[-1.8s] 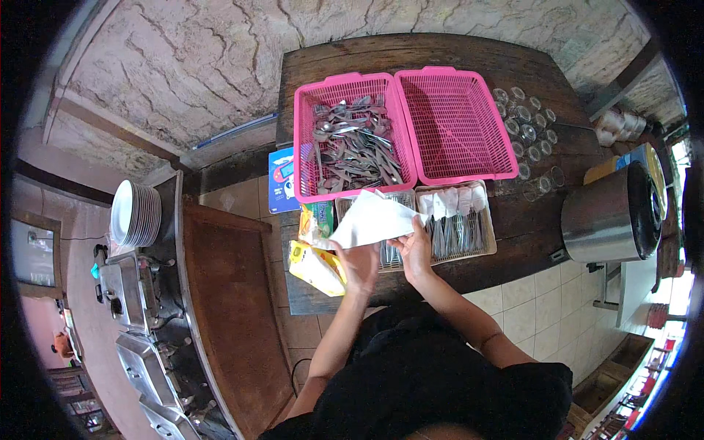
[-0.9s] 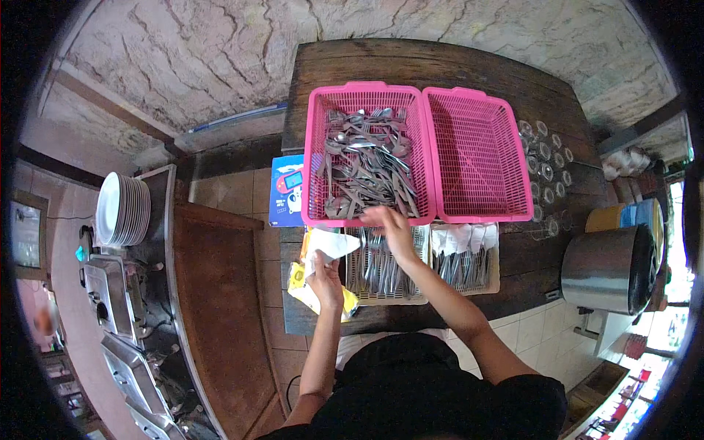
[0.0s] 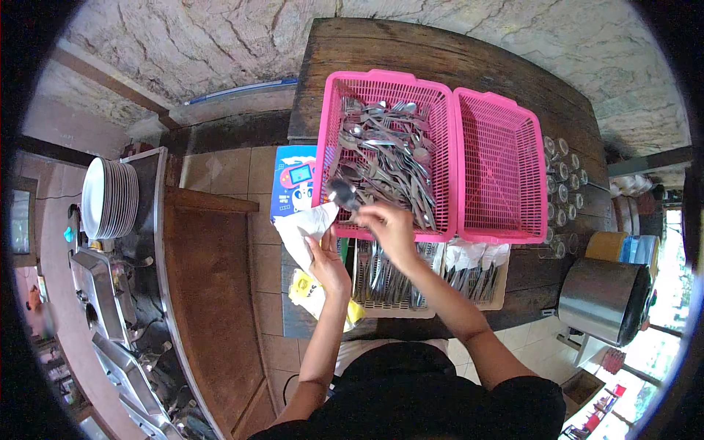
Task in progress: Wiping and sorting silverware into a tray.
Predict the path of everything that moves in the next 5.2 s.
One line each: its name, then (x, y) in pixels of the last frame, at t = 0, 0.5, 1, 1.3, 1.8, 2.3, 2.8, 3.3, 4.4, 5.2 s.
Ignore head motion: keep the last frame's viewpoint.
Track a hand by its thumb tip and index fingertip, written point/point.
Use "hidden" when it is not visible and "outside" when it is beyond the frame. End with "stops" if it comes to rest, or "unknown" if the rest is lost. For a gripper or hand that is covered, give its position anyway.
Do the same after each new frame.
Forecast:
white paper napkin: (303, 228) (310, 234) (321, 240) (322, 247) (340, 252) (354, 263) (365, 274) (367, 275) (377, 271) (403, 305)
metal spoon: (354, 203) (342, 249) (347, 256) (352, 254) (362, 268) (370, 274) (384, 278) (384, 279) (408, 267) hidden
metal fork: hidden hidden (375, 213) (364, 250) (367, 272) (372, 276) (383, 274) (382, 277) (406, 265) hidden
left hand: (307, 240)/(309, 228) (319, 238)/(324, 241) (324, 243)/(332, 248) (336, 247)/(342, 245) (347, 259)/(351, 255) (360, 271)/(369, 276) (358, 283)/(367, 276) (362, 284)/(376, 285) (352, 279)/(357, 266) (375, 292)/(367, 289)
right hand: (359, 218)/(359, 211) (366, 210)/(369, 210) (372, 217)/(375, 207) (378, 275)/(384, 267) (385, 292)/(396, 285) (379, 286)/(379, 283) (395, 288)/(399, 274) (396, 292)/(400, 276) (415, 286)/(419, 275) (458, 315)/(447, 326)

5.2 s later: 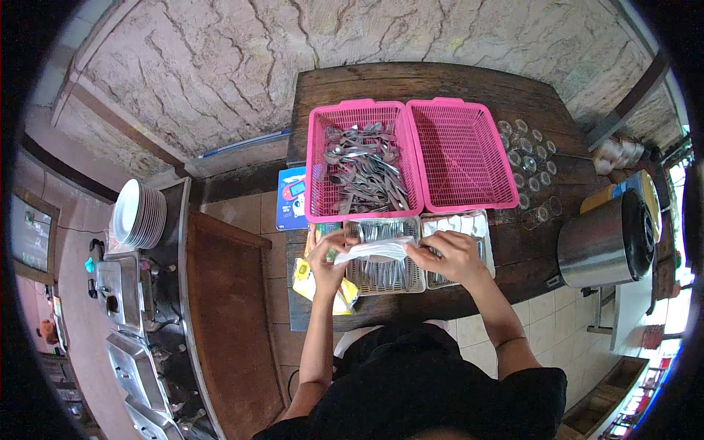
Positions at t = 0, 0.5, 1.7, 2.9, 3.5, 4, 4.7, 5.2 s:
white paper napkin: (374, 251) (374, 261) (382, 259) (380, 250) (382, 258) (387, 270) (374, 292) (382, 260)
left hand: (356, 253)/(347, 248) (392, 274)/(385, 254) (341, 240)/(349, 232) (386, 275)/(388, 270) (400, 271)/(402, 264) (387, 257)/(394, 259) (368, 280)/(380, 271) (387, 281)/(388, 278)
right hand: (422, 250)/(406, 249) (423, 250)/(406, 249) (404, 270)/(406, 268) (417, 249)/(418, 256) (409, 263)/(417, 260) (405, 274)/(411, 270) (401, 289)/(409, 289) (408, 269)/(412, 253)

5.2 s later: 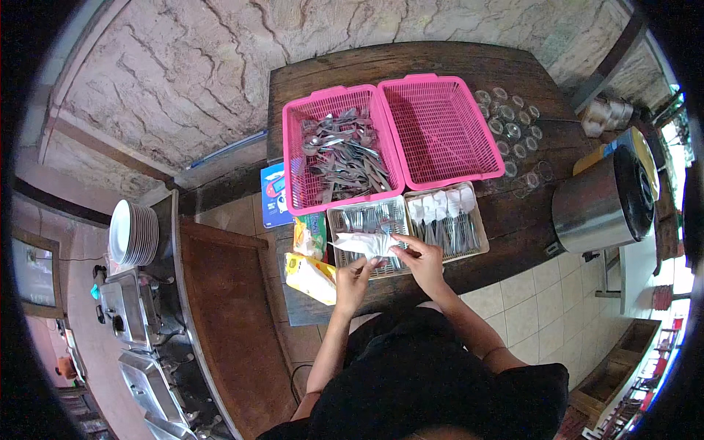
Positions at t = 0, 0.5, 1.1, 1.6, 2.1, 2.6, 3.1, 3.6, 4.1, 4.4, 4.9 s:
white paper napkin: (365, 244) (365, 248) (391, 255) (417, 241) (415, 212) (411, 214) (414, 216) stops
left hand: (375, 265)/(376, 263) (382, 259)/(381, 252) (389, 265)/(389, 251) (413, 249)/(415, 240) (412, 218)/(404, 215) (409, 217)/(400, 216) (407, 222)/(404, 218) (314, 281)/(312, 271) (322, 288)/(316, 275) (322, 282)/(316, 270) (316, 280)/(311, 272)
right hand: (393, 250)/(396, 234) (395, 260)/(397, 249) (406, 264)/(408, 263) (424, 245)/(428, 231) (418, 219)/(419, 215) (416, 220)/(420, 217) (421, 225)/(420, 219) (333, 274)/(328, 268) (332, 279)/(330, 271) (331, 275)/(332, 269) (326, 274)/(326, 267)

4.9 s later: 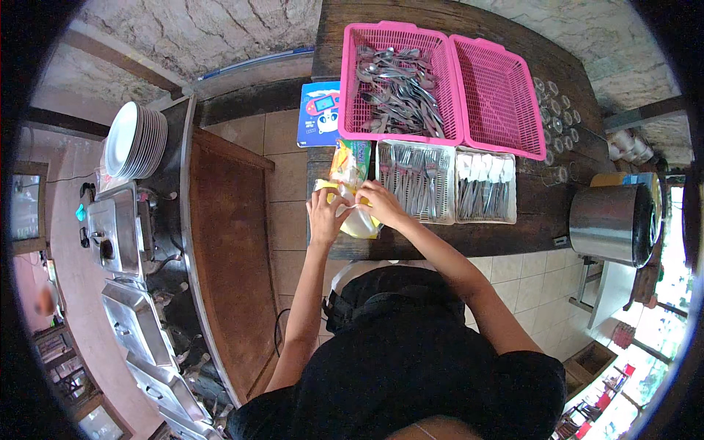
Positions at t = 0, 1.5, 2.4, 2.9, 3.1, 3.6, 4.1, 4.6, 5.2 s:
white paper napkin: (348, 205) (398, 163) (383, 175) (401, 176) (402, 161) (337, 144) (332, 130) (329, 109) (338, 118)
metal spoon: hidden hidden hidden hidden hidden hidden hidden (384, 87) (351, 132)
left hand: (349, 211)/(346, 203) (360, 178)/(375, 187) (341, 170)/(355, 164) (367, 171)/(398, 169) (372, 161)/(393, 159) (320, 148)/(330, 143) (327, 132)/(331, 133) (326, 112)/(332, 112) (343, 118)/(342, 118)
right hand: (360, 207)/(362, 200) (407, 189)/(404, 181) (417, 217)/(415, 212) (422, 189)/(417, 181) (422, 184)/(416, 175) (389, 128)/(388, 116) (368, 105)/(368, 106) (372, 65)/(370, 64) (380, 102)/(382, 102)

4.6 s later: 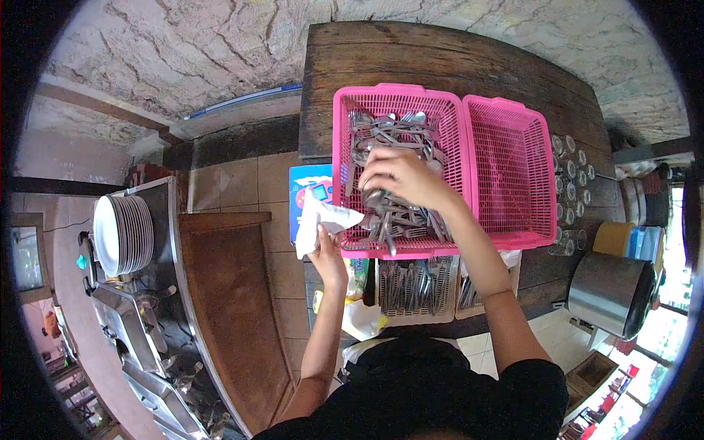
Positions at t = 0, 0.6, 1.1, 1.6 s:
white paper napkin: (320, 221) (331, 229) (324, 240) (350, 260)
metal spoon: (383, 218) (347, 245) (343, 249) (367, 260)
metal fork: hidden (373, 190) (388, 191) (372, 262)
left hand: (317, 228)/(324, 221) (337, 229)/(335, 228) (325, 238)/(331, 246) (358, 260)/(365, 266)
right hand: (369, 185)/(366, 182) (378, 186)/(381, 184) (389, 201)/(393, 199) (376, 272)/(380, 267)

